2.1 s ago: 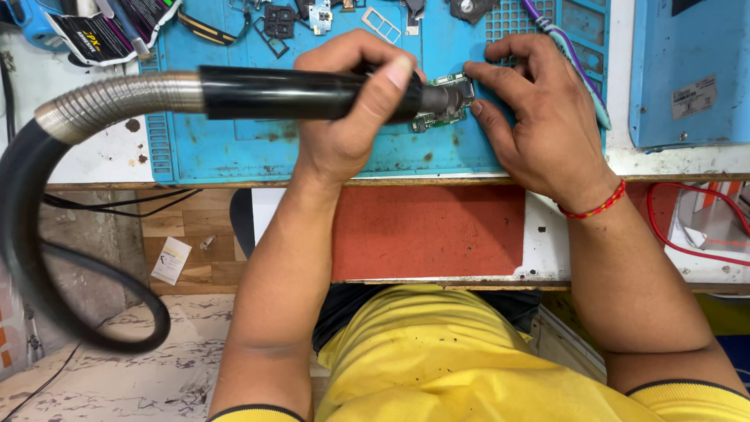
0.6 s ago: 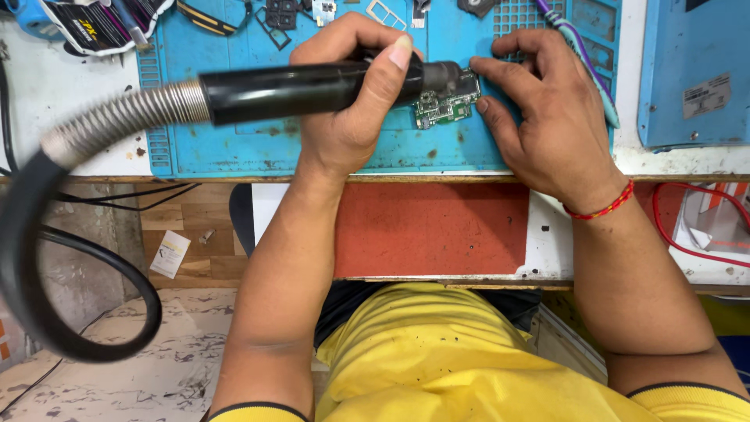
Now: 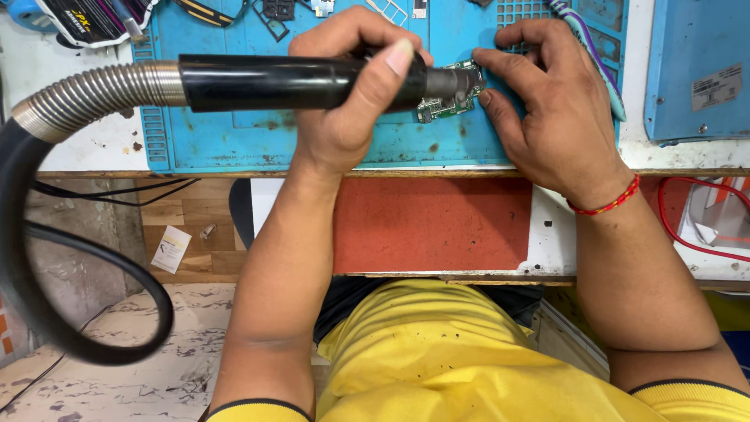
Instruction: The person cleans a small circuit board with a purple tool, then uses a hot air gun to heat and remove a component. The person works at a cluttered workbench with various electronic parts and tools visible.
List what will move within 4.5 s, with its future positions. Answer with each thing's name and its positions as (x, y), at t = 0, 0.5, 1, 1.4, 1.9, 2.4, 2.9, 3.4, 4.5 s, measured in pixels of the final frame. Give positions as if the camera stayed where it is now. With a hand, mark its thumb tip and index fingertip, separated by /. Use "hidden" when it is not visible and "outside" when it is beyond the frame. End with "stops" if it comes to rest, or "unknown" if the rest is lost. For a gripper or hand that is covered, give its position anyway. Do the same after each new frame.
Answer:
black hot air gun with hose: (302, 83) (304, 80) (308, 80) (298, 85) (304, 77) (294, 82) (312, 76) (302, 79) (294, 64)

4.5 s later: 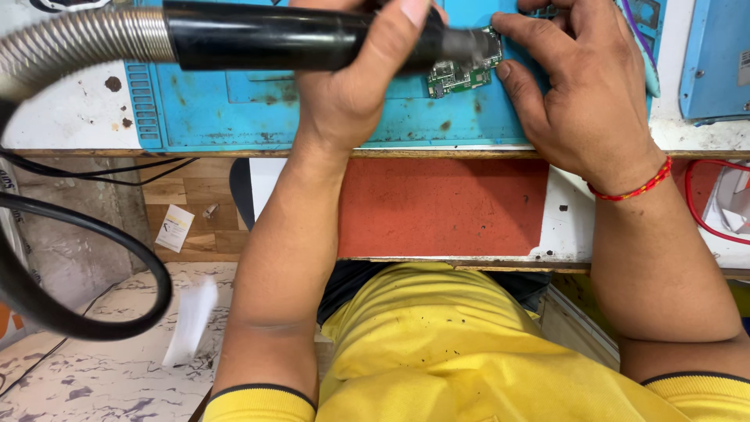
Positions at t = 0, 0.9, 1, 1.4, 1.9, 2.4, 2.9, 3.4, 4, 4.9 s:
black hot air gun with hose: (305, 39) (322, 40) (314, 35) (306, 36) (325, 46) (330, 60) (325, 59) (313, 42) stops
left hand: (423, 12)/(426, 32) (431, 10)/(432, 32) (432, 6)/(432, 31) (429, 9)/(438, 19) (439, 17)/(438, 27) (446, 22)/(445, 28) (441, 18)/(440, 33) (428, 11)/(434, 22) (425, 13)/(432, 15) (430, 6)/(439, 9)
right hand: (511, 73)/(508, 33) (516, 73)/(514, 33) (516, 73)/(515, 33) (517, 74)/(518, 34) (523, 75)/(519, 32) (518, 81)/(517, 40) (523, 81)/(518, 40) (524, 75)/(519, 34) (527, 74)/(519, 32) (519, 76)/(518, 33)

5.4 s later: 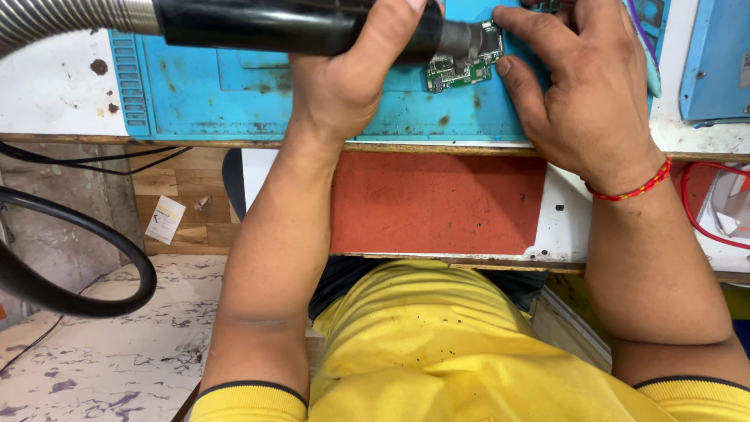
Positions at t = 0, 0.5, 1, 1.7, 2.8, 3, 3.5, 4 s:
left hand: outside/(420, 10) (424, 11)/(429, 16) (423, 10)/(425, 18) (419, 15)/(426, 19) (417, 9)/(423, 18) (413, 8)/(418, 22) (411, 10)/(412, 25) (414, 3)/(424, 8)
right hand: (517, 69)/(513, 25) (515, 70)/(514, 28) (516, 70)/(512, 29) (520, 73)/(516, 35) (524, 75)/(519, 41) (523, 74)/(518, 43) (527, 73)/(523, 40) (521, 73)/(513, 34)

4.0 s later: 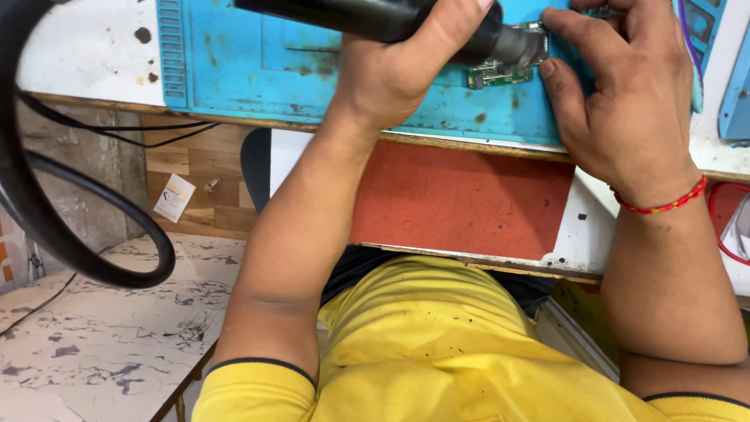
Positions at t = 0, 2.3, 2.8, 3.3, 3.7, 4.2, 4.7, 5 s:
black hot air gun with hose: (366, 16) hidden hidden (604, 79) (444, 24) (426, 23) (444, 60) (452, 64)

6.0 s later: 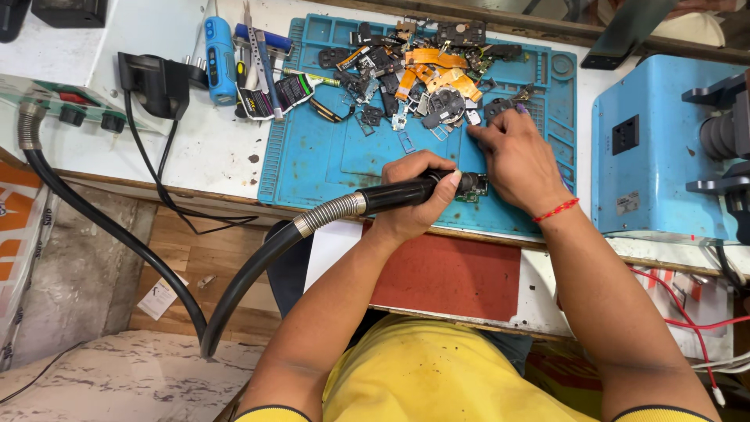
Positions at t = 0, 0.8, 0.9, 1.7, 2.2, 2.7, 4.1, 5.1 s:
black hot air gun with hose: (404, 193) (423, 194) (417, 194) (406, 190) (393, 179) stops
left hand: (458, 177)/(452, 171) (468, 181)/(464, 171) (465, 179)/(461, 170) (458, 173)/(454, 166) (446, 164)/(445, 168) (443, 161)/(442, 165) (444, 160)/(444, 167) (447, 166)/(444, 171)
right hand: (485, 145)/(470, 128) outside outside unknown

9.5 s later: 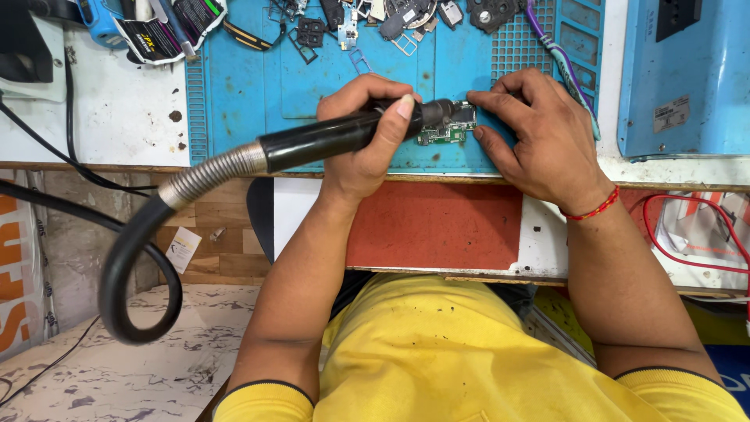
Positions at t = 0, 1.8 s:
black hot air gun with hose: (340, 136) (356, 131)
right hand: (477, 133)/(472, 98) (706, 182)/outside

